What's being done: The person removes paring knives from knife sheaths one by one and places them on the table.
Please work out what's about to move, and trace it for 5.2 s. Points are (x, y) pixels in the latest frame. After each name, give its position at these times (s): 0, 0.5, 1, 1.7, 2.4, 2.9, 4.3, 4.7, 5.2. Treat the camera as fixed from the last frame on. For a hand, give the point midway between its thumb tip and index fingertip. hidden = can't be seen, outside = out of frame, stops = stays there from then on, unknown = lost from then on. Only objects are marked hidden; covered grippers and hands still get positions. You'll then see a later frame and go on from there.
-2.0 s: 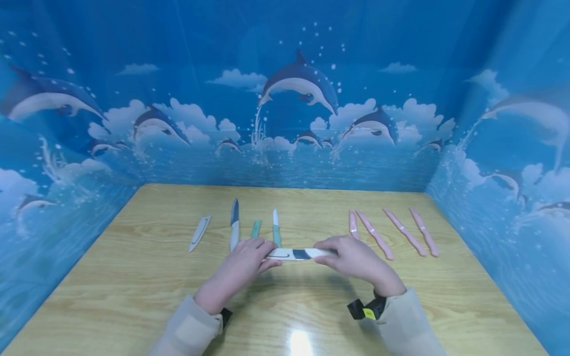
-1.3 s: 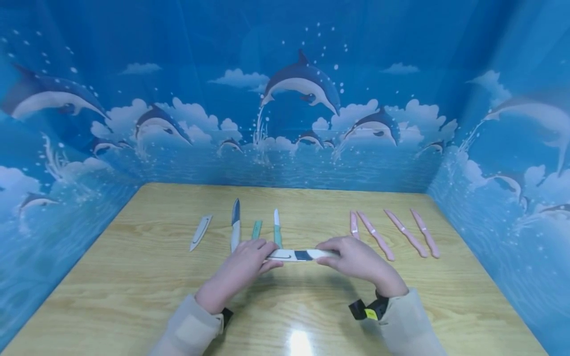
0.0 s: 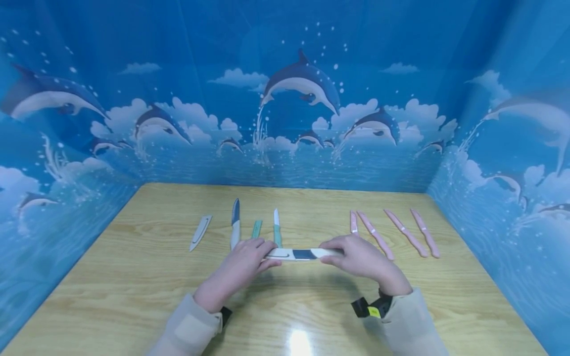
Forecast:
blue-bladed knife with white handle: (313, 254) (315, 254) (316, 253) (320, 253) (322, 253) (324, 253) (329, 252) (330, 253) (334, 251)
left hand: (278, 259) (277, 259) (277, 258) (276, 257) (274, 257) (275, 257) (272, 255) (271, 255) (269, 252)
right hand: (318, 255) (320, 255) (321, 255) (324, 254) (326, 254) (328, 254) (333, 254) (335, 254) (340, 251)

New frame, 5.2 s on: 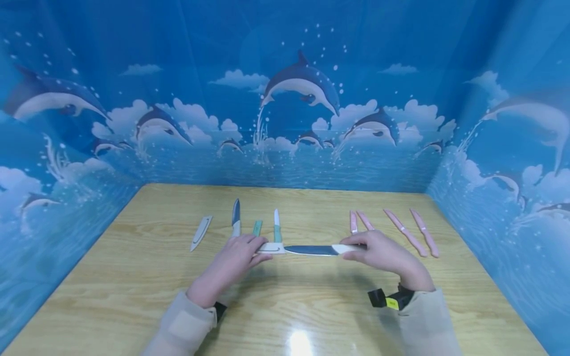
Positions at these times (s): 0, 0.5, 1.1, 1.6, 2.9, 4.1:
blue-bladed knife with white handle: (334, 250) (341, 234) (342, 223) (335, 222) (318, 218) (319, 226)
white knife sheath: (267, 248) (263, 241) (260, 232) (264, 226) (298, 227) (301, 228)
left hand: (269, 251) (262, 244) (256, 234) (262, 229) (296, 228) (299, 236)
right hand: (339, 250) (349, 239) (351, 227) (342, 226) (323, 222) (321, 234)

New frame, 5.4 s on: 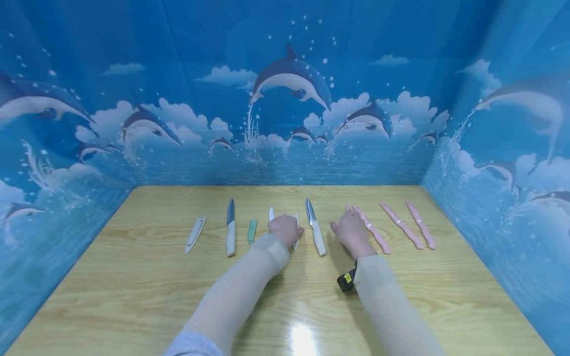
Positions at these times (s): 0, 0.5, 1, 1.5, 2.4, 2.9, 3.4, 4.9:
white knife sheath: (297, 230) (297, 231) (294, 231) (295, 231) (296, 231) (296, 232) (293, 243) (293, 243)
pink paring knife: (351, 230) (351, 230) (351, 230) (351, 227) (347, 228) (352, 226) hidden (326, 233)
pink knife sheath: (347, 209) (347, 209) (347, 209) (348, 216) (344, 216) (345, 215) hidden (311, 230)
left hand: (295, 234) (295, 234) (295, 235) (294, 233) (295, 234) (295, 233) (292, 208) (313, 220)
right hand: (341, 217) (349, 238) (349, 230) (349, 235) (351, 243) (352, 237) unknown

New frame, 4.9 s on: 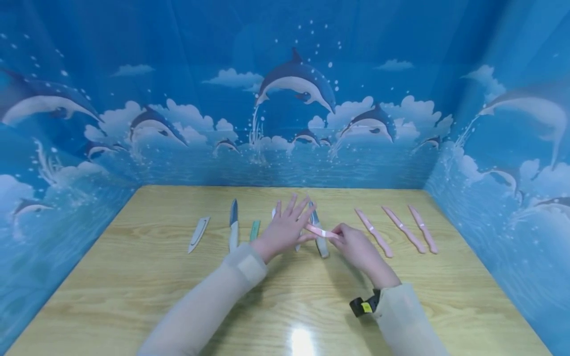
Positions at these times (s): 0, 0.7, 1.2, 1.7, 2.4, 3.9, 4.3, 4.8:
left hand: (316, 221) (320, 231) (321, 238) (320, 241) stops

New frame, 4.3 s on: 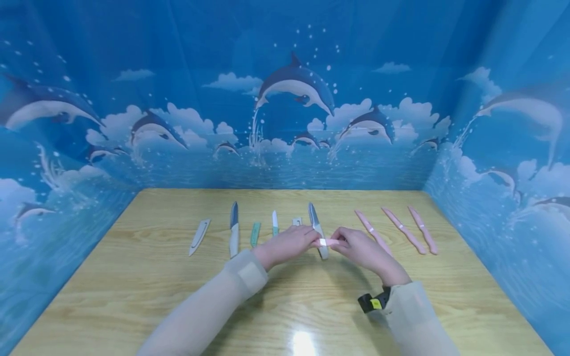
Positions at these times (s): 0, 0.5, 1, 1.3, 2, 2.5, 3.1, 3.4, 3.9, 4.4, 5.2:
pink paring knife: (330, 242) (331, 242) (333, 243) (333, 243) (334, 243) (335, 243) (336, 242) (337, 242) (339, 242) (342, 242) (351, 228)
left hand: (320, 246) (320, 246) (320, 246) (320, 246) (320, 246) (319, 244) (318, 243) (319, 243) (318, 243) (314, 243) (308, 238)
right hand: (330, 246) (331, 246) (332, 247) (333, 247) (335, 246) (336, 245) (337, 244) (338, 245) (340, 244) (343, 245) (354, 231)

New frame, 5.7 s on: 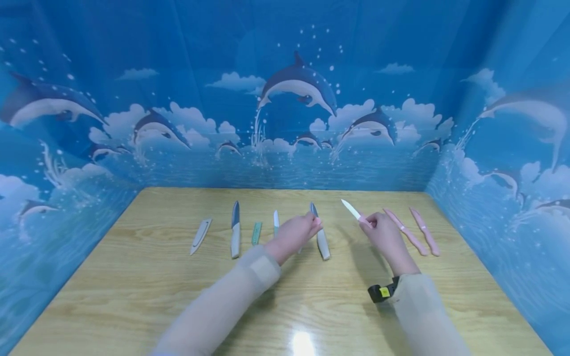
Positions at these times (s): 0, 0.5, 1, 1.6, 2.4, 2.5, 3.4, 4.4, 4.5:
pink paring knife: (360, 219) (359, 220) (356, 225) (355, 231) (354, 231) (354, 232) (355, 233) stops
pink knife sheath: (316, 222) (331, 227) (339, 236) (341, 247) stops
left hand: (317, 225) (332, 229) (338, 235) (341, 243) (340, 247) (341, 246) (341, 244) (341, 231) (342, 235)

